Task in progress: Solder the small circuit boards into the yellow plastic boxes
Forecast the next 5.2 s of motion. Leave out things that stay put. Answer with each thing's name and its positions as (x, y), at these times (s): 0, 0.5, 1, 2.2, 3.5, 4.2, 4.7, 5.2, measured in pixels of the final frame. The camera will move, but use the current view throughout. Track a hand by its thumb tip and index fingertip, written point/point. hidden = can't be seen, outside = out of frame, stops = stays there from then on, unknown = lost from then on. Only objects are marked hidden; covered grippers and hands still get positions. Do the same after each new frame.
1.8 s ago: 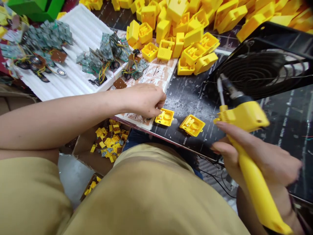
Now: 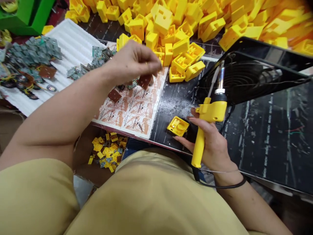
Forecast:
yellow plastic box: (178, 127) (176, 134) (176, 134) (178, 136) (177, 132) (179, 133) (179, 133) (178, 136)
small brown circuit board with wires: (145, 81) (145, 98) stops
left hand: (166, 75)/(160, 78) (164, 122)/(165, 124) (170, 125)/(169, 127) (171, 121)/(176, 112) (163, 131)/(162, 134) (164, 134)/(163, 135) (163, 135)/(161, 136) (170, 86)/(174, 84)

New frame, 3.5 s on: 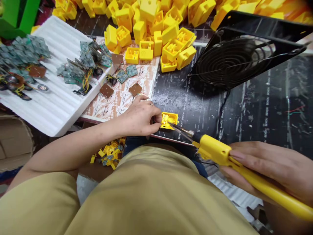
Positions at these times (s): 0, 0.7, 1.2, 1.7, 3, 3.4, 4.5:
yellow plastic box: (168, 65) (168, 65) (168, 65) (169, 70) (167, 108) stops
left hand: (157, 122)/(156, 126) (158, 125)/(157, 127) (157, 126)/(155, 128) (161, 77)/(165, 75) (152, 104)/(154, 105) (157, 102)/(158, 104) (160, 103)/(159, 103)

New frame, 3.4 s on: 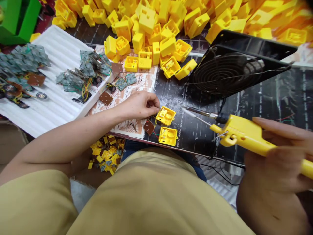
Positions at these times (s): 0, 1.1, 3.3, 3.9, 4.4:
left hand: (156, 110)/(157, 111) (158, 110)/(158, 110) (155, 115)/(154, 116) stops
right hand: (265, 145)/(265, 117) (202, 146)/(207, 151) (211, 154)/(217, 142) (198, 153)/(207, 154) unknown

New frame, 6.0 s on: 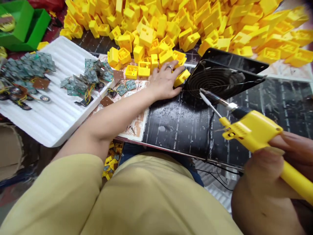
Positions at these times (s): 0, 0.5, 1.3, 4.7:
yellow plastic box: (159, 100) (150, 126) (152, 122) (161, 125)
yellow plastic box: (182, 78) (171, 118) (168, 133) (178, 131)
left hand: (178, 87)/(181, 67) (155, 133)/(162, 109) (147, 106)/(146, 93) (151, 123)/(151, 125)

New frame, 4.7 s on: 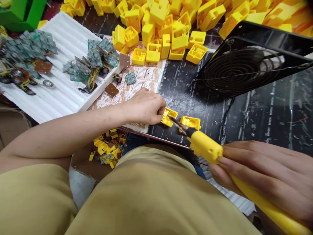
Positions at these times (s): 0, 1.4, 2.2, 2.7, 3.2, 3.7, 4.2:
yellow plastic box: (190, 124) (190, 124) (190, 124) (190, 124) (188, 126) (181, 120) (171, 119)
small brown circuit board with wires: hidden hidden hidden hidden hidden (142, 33) (141, 68)
left hand: (157, 114)/(157, 117) (160, 111)/(160, 112) (160, 110)/(159, 112) (167, 119)/(170, 108) (132, 92)/(133, 80) (143, 17)/(151, 23) unknown

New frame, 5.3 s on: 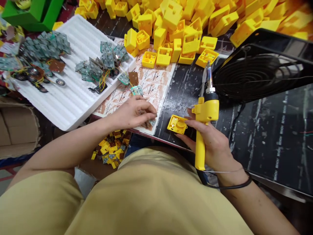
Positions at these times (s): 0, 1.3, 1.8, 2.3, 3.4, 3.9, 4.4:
yellow plastic box: (178, 125) (175, 123) (176, 123) (177, 122) (171, 118) (174, 125) (175, 125)
small brown circuit board with wires: (149, 122) hidden hidden (164, 118) hidden hidden hidden
left hand: (154, 116)/(153, 119) (166, 115)/(166, 116) (166, 114)/(166, 116) (164, 97)/(161, 97) (160, 117)/(159, 121) (164, 121)/(162, 124) (164, 123)/(162, 127)
right hand: (179, 133)/(183, 120) (213, 160)/(212, 160) (221, 164)/(224, 166) (221, 154)/(226, 134) (174, 128)/(173, 112) (175, 133)/(184, 120) (237, 178)/(255, 158)

